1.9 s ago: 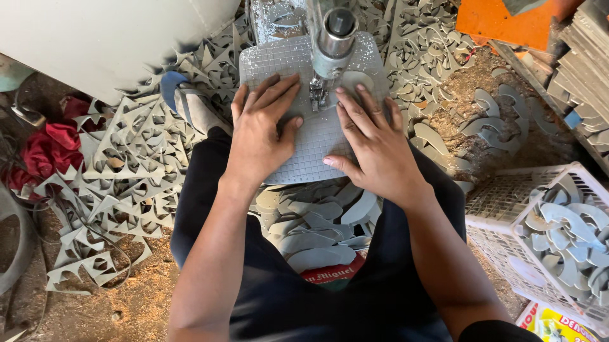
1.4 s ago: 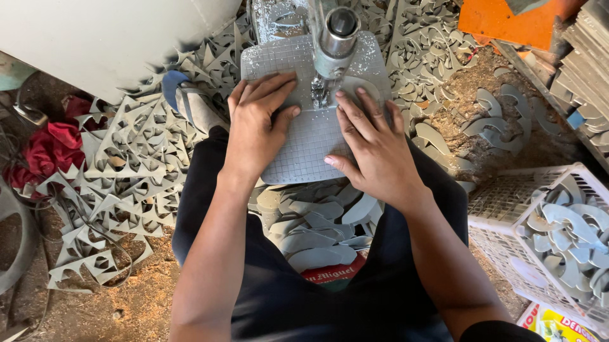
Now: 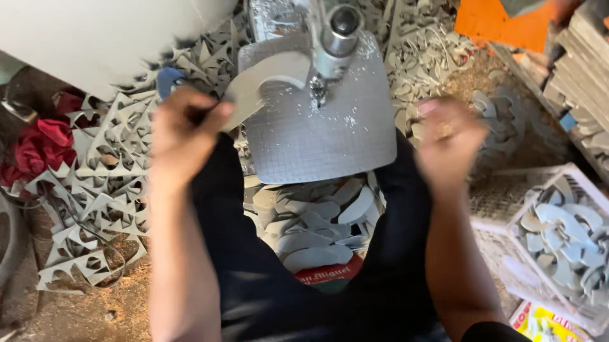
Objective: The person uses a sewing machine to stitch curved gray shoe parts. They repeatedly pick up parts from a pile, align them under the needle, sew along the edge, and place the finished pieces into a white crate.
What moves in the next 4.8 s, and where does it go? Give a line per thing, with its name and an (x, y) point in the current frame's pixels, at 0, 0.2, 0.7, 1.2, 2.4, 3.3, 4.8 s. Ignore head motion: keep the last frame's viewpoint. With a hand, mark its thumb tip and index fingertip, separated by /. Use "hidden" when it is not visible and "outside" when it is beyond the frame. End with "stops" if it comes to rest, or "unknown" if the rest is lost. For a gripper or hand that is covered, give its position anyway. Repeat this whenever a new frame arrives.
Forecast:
curved gray shoe part: (262, 76) (281, 174) (468, 118) (469, 243) stops
curved gray shoe part: hidden hidden hidden hidden (232, 162) (195, 141) (213, 129)
left hand: (230, 112)/(217, 114) (238, 177)/(231, 177) (223, 155)/(219, 142) (169, 116)/(152, 137) (158, 137)/(160, 137) (168, 156)/(162, 130) (192, 149)/(172, 113)
right hand: (434, 106)/(425, 106) (335, 181)/(332, 155) (537, 150)/(518, 149) (254, 217)/(261, 211) (289, 149)/(281, 136) (233, 162)/(219, 122) (237, 160)/(241, 124)

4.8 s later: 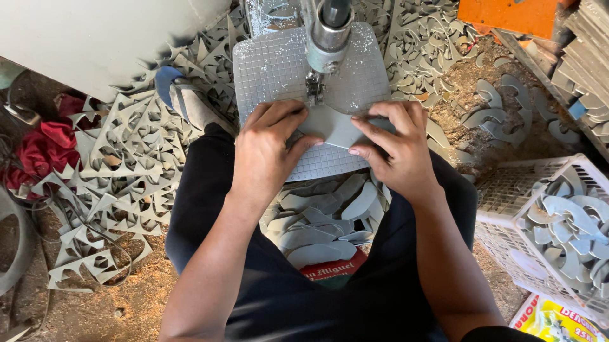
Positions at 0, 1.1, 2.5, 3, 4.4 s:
curved gray shoe part: (333, 126) (330, 124) (326, 118) (326, 116) (325, 111)
left hand: (318, 144)/(304, 114) (313, 135)/(302, 106) (302, 123)/(300, 90) (303, 122)/(301, 87) (311, 122)/(291, 86)
right hand: (349, 152)/(354, 121) (340, 146)/(352, 126) (329, 141)/(345, 125) (329, 139)/(346, 123) (318, 130)/(341, 120)

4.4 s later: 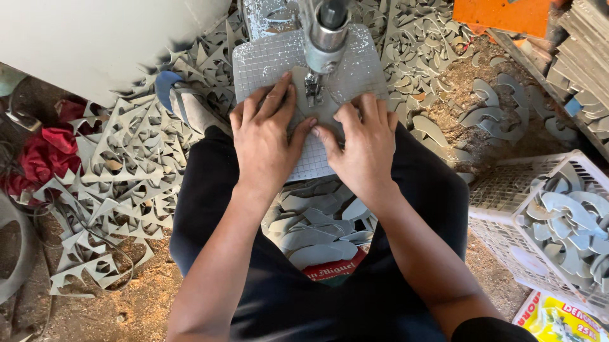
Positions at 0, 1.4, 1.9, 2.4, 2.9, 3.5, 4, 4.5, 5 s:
curved gray shoe part: (324, 112) (325, 118) (320, 116) (315, 112) (312, 108) (315, 115) (312, 114) (309, 109) (310, 103)
left hand: (310, 123)/(290, 88) (314, 123)/(296, 73) (308, 118)/(300, 69) (306, 108)/(298, 59) (304, 97)/(293, 56) (329, 147)/(300, 93) (321, 146)/(270, 81) (308, 140)/(257, 79) (304, 132)/(258, 79)
right hand: (317, 131)/(339, 121) (326, 144)/(344, 134) (316, 140)/(335, 130) (307, 134)/(329, 127) (301, 133)/(327, 123) (348, 118)/(336, 86) (353, 119)/(343, 91) (354, 122)/(344, 96) (356, 124)/(346, 98)

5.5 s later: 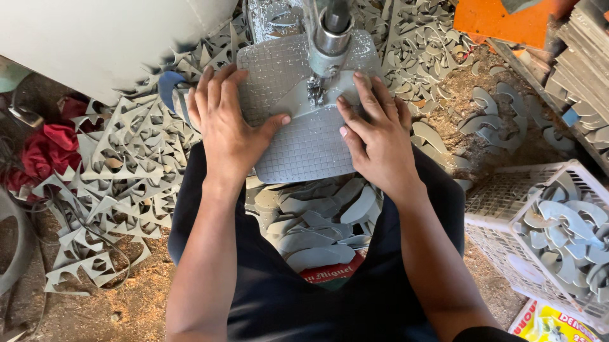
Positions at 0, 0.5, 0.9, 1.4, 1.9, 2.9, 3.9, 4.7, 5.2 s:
curved gray shoe part: (303, 98) (300, 95) (298, 91) (298, 62) (302, 60) hidden hidden hidden hidden
curved gray shoe part: hidden hidden hidden hidden hidden hidden (335, 146) (327, 132) (328, 130)
left hand: (287, 122)/(240, 72) (282, 109)/(233, 62) (281, 103)/(248, 60) (278, 99)/(285, 75) (284, 105)/(298, 77) (285, 99)/(281, 72) (293, 129)/(285, 117) (307, 145)/(296, 125) (305, 141)/(293, 122)
right hand: (345, 130)/(338, 105) (340, 136)/(334, 111) (338, 136)/(333, 113) (349, 140)/(348, 115) (357, 113)/(368, 84) (312, 204)/(312, 193) (375, 135)/(369, 130) (346, 156)/(343, 128) (345, 153)/(342, 124)

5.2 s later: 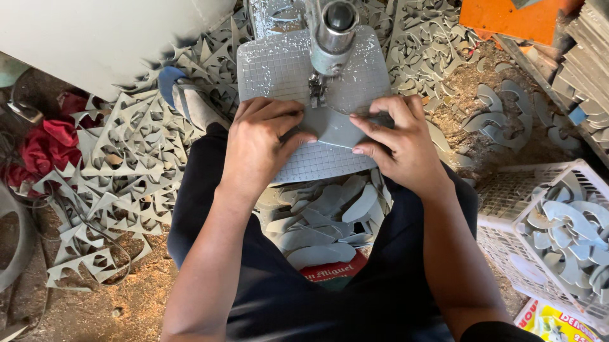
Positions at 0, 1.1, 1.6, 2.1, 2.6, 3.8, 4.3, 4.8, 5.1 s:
curved gray shoe part: (335, 128) (332, 124) (331, 123) (329, 121) (327, 118) (326, 114) stops
left hand: (311, 141)/(297, 120) (306, 130)/(299, 111) (303, 126)/(299, 101) (302, 120)/(299, 92) (300, 116)/(299, 87) (313, 130)/(292, 95) (316, 123)/(295, 91) (314, 117)/(297, 82) (313, 115)/(299, 79)
right hand: (354, 153)/(351, 121) (345, 147)/(350, 115) (337, 146)/(353, 114) (334, 143)/(351, 114) (329, 140)/(350, 109) (325, 134)/(349, 107) (321, 131)/(346, 107) (315, 128)/(345, 108) (312, 125)/(343, 106)

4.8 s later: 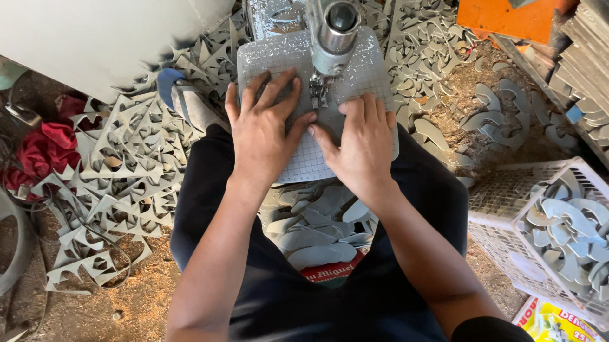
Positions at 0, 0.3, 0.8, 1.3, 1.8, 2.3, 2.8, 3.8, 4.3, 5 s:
curved gray shoe part: (326, 116) (326, 115) (322, 115) (321, 117) (324, 124) (323, 124) (319, 121) (304, 112) (301, 105) (299, 98)
left hand: (312, 119)/(295, 84) (311, 117)/(297, 81) (306, 112)/(299, 76) (305, 106)/(295, 69) (339, 162)/(300, 106) (335, 159)/(300, 101) (331, 158)/(298, 101) (301, 147)/(280, 94) (290, 138)/(294, 111) (285, 127)/(288, 103)
right hand: (314, 129)/(343, 110) (310, 127)/(341, 107) (305, 121)/(336, 105) (307, 128)/(338, 104) (350, 146)/(341, 122) (352, 116)/(339, 88) (352, 112)/(339, 84) (356, 118)/(343, 91) (353, 121)/(343, 97) (354, 124)/(344, 103)

